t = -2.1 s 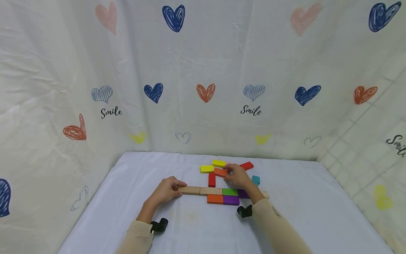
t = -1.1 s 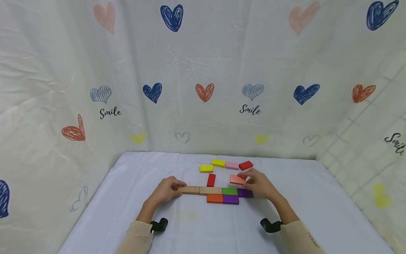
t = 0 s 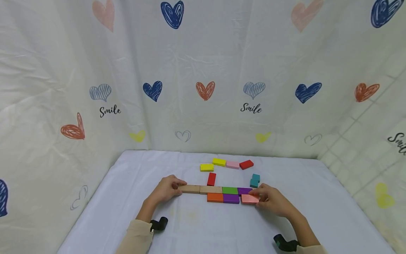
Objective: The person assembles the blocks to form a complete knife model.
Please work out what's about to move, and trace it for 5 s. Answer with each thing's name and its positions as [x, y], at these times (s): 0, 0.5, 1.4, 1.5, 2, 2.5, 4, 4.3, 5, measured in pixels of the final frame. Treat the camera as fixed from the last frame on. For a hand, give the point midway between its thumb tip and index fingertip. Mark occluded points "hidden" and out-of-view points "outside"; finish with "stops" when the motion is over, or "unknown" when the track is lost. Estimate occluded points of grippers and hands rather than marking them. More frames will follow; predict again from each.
small teal block: [256, 177] [256, 177] [256, 177] [256, 177] [256, 177] [256, 177] [264, 177] [270, 185] [263, 201]
right hand: [257, 200] [258, 202] [257, 202] [257, 202] [257, 201] [267, 188] [271, 178] [276, 185] [269, 201]

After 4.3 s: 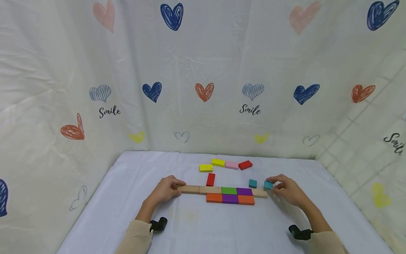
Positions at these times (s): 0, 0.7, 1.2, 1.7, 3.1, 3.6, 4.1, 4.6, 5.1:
small teal block: [268, 186] [262, 201] [260, 201] stops
red rectangular block: [211, 180] [211, 180] [211, 180] [211, 180] [211, 180] [211, 180] [211, 180] [213, 180] [219, 175]
right hand: [275, 186] [268, 202] [267, 202] [267, 203] [250, 183] [221, 178] [216, 179] [218, 181] [224, 176]

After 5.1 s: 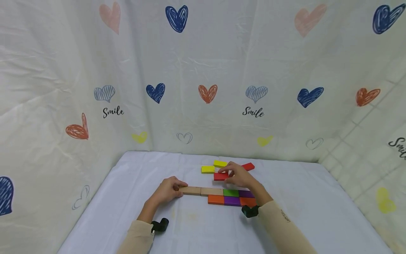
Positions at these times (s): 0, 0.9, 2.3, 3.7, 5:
red rectangular block: [221, 176] [225, 200] [218, 208] stops
right hand: [226, 178] [230, 200] [227, 209] [226, 208] [216, 170]

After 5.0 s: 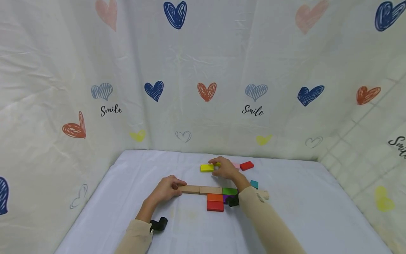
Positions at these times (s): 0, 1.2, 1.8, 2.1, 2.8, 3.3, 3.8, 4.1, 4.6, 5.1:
yellow rectangular block: [207, 168] [219, 174] [229, 189] [232, 198] [234, 208] stops
right hand: [215, 169] [227, 175] [237, 190] [239, 199] [241, 210] [241, 210] [242, 211] [242, 211] [242, 210] [246, 195]

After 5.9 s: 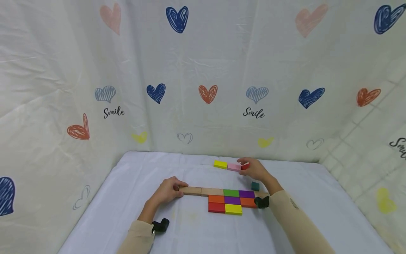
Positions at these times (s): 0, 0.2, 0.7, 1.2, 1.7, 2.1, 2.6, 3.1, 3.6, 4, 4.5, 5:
pink rectangular block: [234, 167] [234, 167] [234, 168] [235, 168] [240, 173] [246, 181] [253, 197] [255, 208] [253, 211] stops
right hand: [243, 167] [242, 167] [241, 169] [241, 169] [246, 175] [253, 183] [259, 199] [261, 210] [258, 213] stops

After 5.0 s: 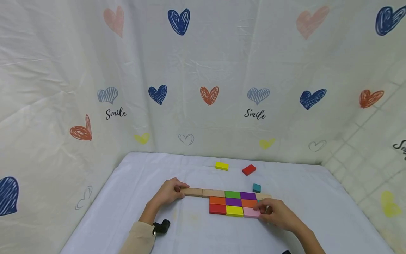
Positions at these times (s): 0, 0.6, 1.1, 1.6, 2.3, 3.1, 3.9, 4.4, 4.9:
red rectangular block: [249, 170] [249, 170] [249, 170] [249, 170] [248, 170] [249, 173] [250, 177] [244, 192] [228, 212]
right hand: [261, 215] [263, 210] [269, 187] [262, 169] [257, 169] [256, 175] [258, 179] [251, 194] [235, 214]

